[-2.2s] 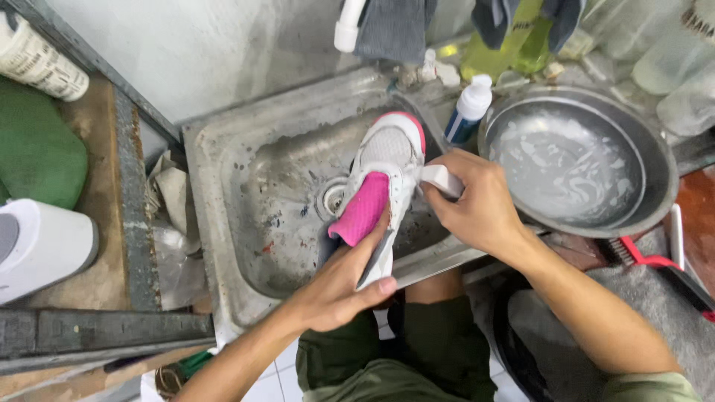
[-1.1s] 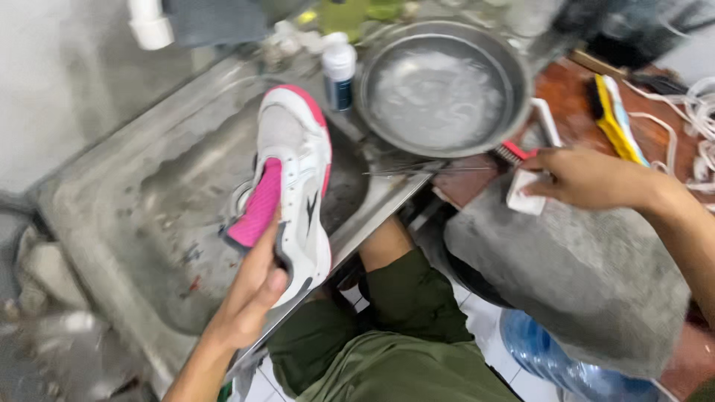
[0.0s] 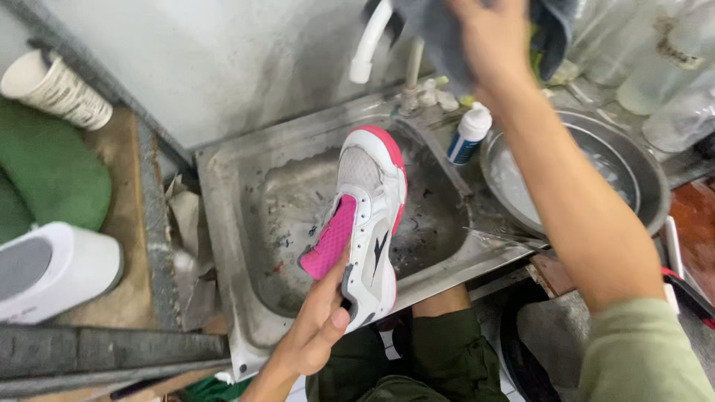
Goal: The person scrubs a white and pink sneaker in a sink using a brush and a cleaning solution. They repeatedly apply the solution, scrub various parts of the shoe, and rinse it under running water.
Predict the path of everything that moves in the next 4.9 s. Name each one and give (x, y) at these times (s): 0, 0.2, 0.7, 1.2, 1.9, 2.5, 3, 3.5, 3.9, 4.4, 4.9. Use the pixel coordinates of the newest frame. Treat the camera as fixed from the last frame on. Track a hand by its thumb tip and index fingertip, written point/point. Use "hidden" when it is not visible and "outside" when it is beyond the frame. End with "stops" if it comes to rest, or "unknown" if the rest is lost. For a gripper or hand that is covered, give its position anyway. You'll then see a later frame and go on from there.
white and pink sneaker: (363, 223) (356, 220) (355, 245) (367, 222) (357, 207) (337, 220) (333, 225) (346, 219) (346, 220) (343, 228) (345, 230)
gray microfiber cloth: (441, 33) (471, 86) (371, 147) (412, 201) (366, 254) (396, 345) (352, 362) (364, 313) (385, 262) (396, 158) (408, 43)
left hand: (344, 319)/(367, 241) (350, 311)/(360, 238) (375, 334)/(376, 253) (375, 309)/(380, 240) (345, 293)/(356, 246) (302, 242)/(331, 225) (297, 242)/(332, 219) (340, 263)/(349, 235) (338, 275)/(354, 243) (328, 286)/(349, 258) (310, 279)/(341, 287)
right hand: outside (478, 99)/(517, 97) (375, 142)/(385, 126) (415, 203)/(419, 202) (356, 255)/(360, 241) (376, 328)/(376, 310) (341, 353)/(344, 333) (363, 305)/(363, 290) (385, 247)/(384, 233) unknown

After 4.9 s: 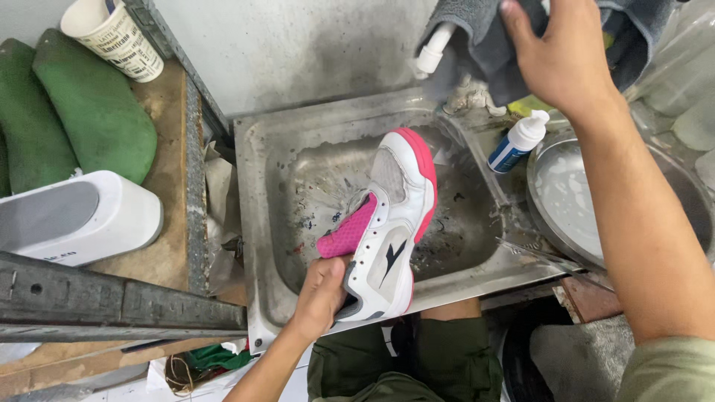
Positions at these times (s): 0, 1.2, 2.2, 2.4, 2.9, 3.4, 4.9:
white and pink sneaker: (385, 223) (456, 241) (506, 241) (504, 244) (486, 233) (478, 226) (478, 226)
white sponge block: (688, 347) (688, 347) (690, 348) (693, 354) (623, 263) (559, 217) (542, 240)
gray microfiber cloth: (486, 39) (476, 57) stops
left hand: (345, 267)/(373, 280) (460, 265)/(462, 249) (531, 264)/(521, 246) (528, 263)/(523, 250) (509, 240)/(503, 233) (504, 229)/(498, 220) (518, 229)/(499, 228)
right hand: (508, 18)/outside (550, 185)/(479, 168) (701, 379)/(695, 326) (687, 382)/(695, 344) (606, 279)/(618, 249) (548, 222)/(552, 203) (523, 240)/(534, 230)

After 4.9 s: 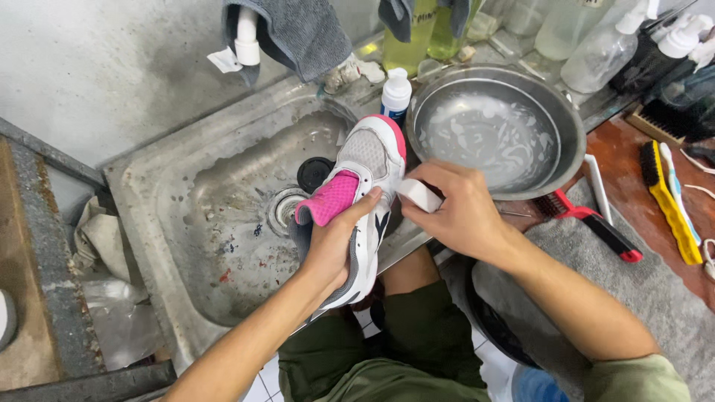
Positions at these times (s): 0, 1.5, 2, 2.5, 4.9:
white and pink sneaker: (357, 201) (357, 201) (355, 202) (359, 209) (258, 241)
white sponge block: (419, 194) (415, 199) (397, 215) (447, 206) (509, 272)
left hand: (391, 192)/(380, 195) (397, 204)/(376, 190) (397, 209)/(374, 195) (394, 220)/(381, 208) (242, 241)/(276, 233)
right hand: (402, 200)/(406, 188) (402, 206)/(396, 192) (396, 215)/(385, 199) (439, 213)/(436, 193) unknown

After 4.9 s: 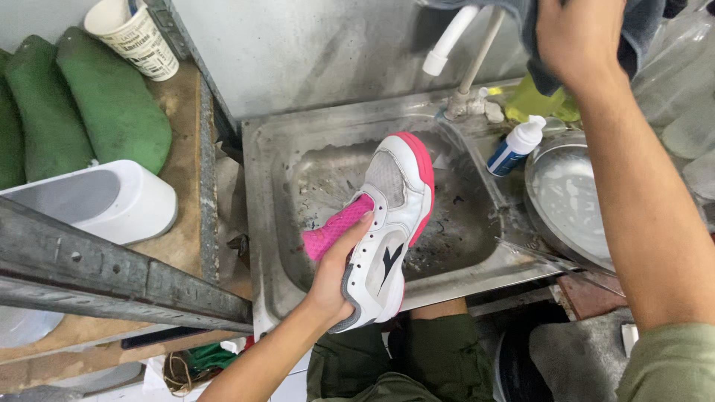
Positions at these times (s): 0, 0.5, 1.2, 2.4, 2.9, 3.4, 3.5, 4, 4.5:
white and pink sneaker: (382, 226) (390, 226) (404, 213) (403, 229) (407, 231) (410, 236) (400, 236) (416, 252) (428, 269)
white sponge block: (629, 338) (629, 338) (629, 338) (629, 338) (629, 338) (629, 338) (629, 338) (629, 338) (659, 344)
blue and white foam pump bottle: (515, 146) (515, 146) (519, 138) (501, 197) (504, 184) (510, 149) (510, 141) (524, 143) (524, 143)
left hand: (371, 221)/(397, 224) (391, 225)/(408, 225) (438, 251)/(433, 234) (407, 238)/(412, 225) (406, 247)/(406, 236) (405, 263)/(408, 250) (403, 263)/(403, 243) (418, 270)/(417, 261) (436, 273)/(426, 276)

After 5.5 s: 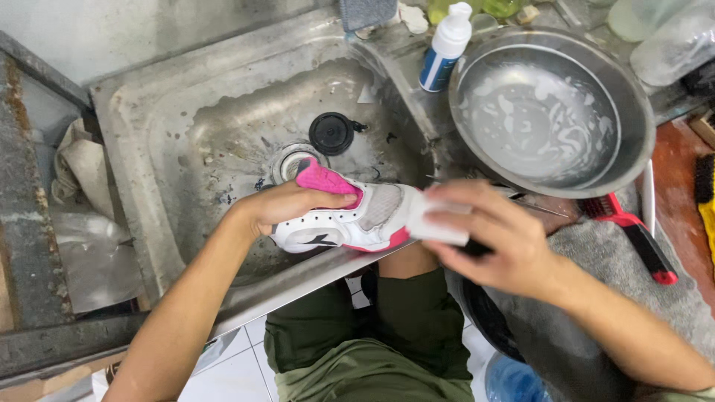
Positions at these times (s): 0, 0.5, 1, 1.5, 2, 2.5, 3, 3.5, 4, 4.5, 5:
white and pink sneaker: (346, 216) (344, 216) (346, 215) (343, 214) (349, 230) (352, 230) (333, 228) (328, 209) (310, 185) (308, 197) (307, 207)
white sponge block: (436, 221) (423, 220) (435, 209) (407, 247) (431, 262) (439, 236) (412, 217) (401, 199) (380, 190) (360, 192) (362, 214)
left hand: (355, 204)/(361, 209) (360, 207)/(369, 214) (364, 201)/(364, 203) (370, 207)/(369, 205) (364, 232)/(363, 234) (363, 243)/(359, 245) (346, 240)/(317, 240) (337, 222)/(318, 225) (324, 203)/(315, 197) (323, 205)/(320, 190) (313, 209)/(310, 212)
right hand: (436, 239)/(433, 221) (426, 242)/(421, 223) (421, 248)/(412, 249) (413, 262)/(404, 257) (436, 272)/(422, 260) (433, 259)/(418, 248) (416, 248)/(399, 239) (404, 234)/(387, 219) (383, 211)/(370, 200) (367, 211)/(353, 203) (372, 234)/(353, 227)

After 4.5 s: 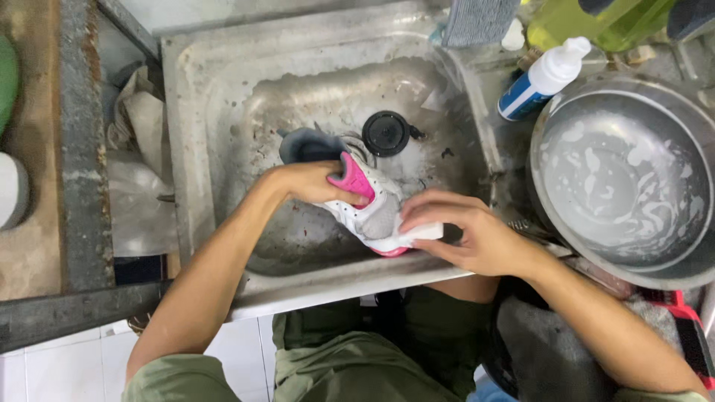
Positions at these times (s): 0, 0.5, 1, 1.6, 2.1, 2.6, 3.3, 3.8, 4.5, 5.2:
white and pink sneaker: (352, 199) (348, 207) (356, 208) (369, 220) (374, 219) (387, 212) (405, 193) (307, 156) (317, 160) (293, 172)
white sponge block: (420, 231) (415, 253) (426, 237) (439, 245) (431, 258) (571, 233) (710, 373) hidden hidden hidden
gray microfiber cloth: (480, 22) (480, 22) (480, 22) (480, 22) (480, 22) (480, 22) (480, 22) outside (421, 140) (414, 124)
left hand: (366, 214)/(364, 193) (354, 212)/(348, 211) (380, 200)/(380, 196) (389, 206)/(385, 204) (390, 207)/(386, 207) (395, 209)/(396, 211) (398, 185)/(402, 183) (293, 126)/(303, 128) (334, 240)/(339, 221) (311, 234)/(327, 196)
right hand: (414, 240)/(403, 228) (414, 264)/(397, 254) (427, 247)/(416, 235) (435, 263)/(426, 252) (436, 272)/(421, 260) (543, 260)/(550, 238) (642, 320)/(661, 272) outside (367, 86)/(394, 84) (390, 138)/(427, 125)

